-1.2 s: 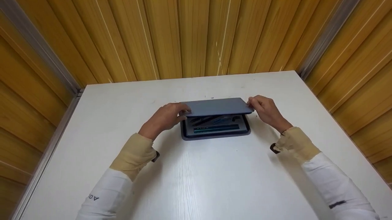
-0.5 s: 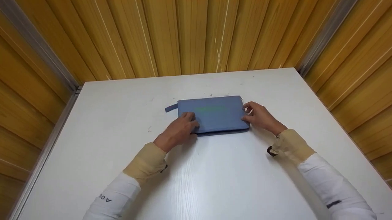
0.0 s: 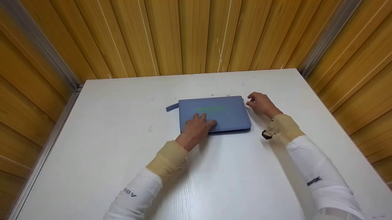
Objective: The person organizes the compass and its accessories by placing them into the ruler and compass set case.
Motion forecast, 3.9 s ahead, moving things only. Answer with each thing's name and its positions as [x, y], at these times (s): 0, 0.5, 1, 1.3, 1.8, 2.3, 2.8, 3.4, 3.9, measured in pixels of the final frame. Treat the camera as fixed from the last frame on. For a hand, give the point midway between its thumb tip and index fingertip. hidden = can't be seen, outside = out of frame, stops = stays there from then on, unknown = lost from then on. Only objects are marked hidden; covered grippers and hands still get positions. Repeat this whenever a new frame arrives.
left hand: [213, 127] [212, 127] [213, 126] [214, 126] [214, 126] [214, 125] [214, 130] [219, 138] [199, 141]
right hand: [251, 103] [245, 101] [253, 113] [260, 130] [234, 140] [221, 142] [233, 127] stops

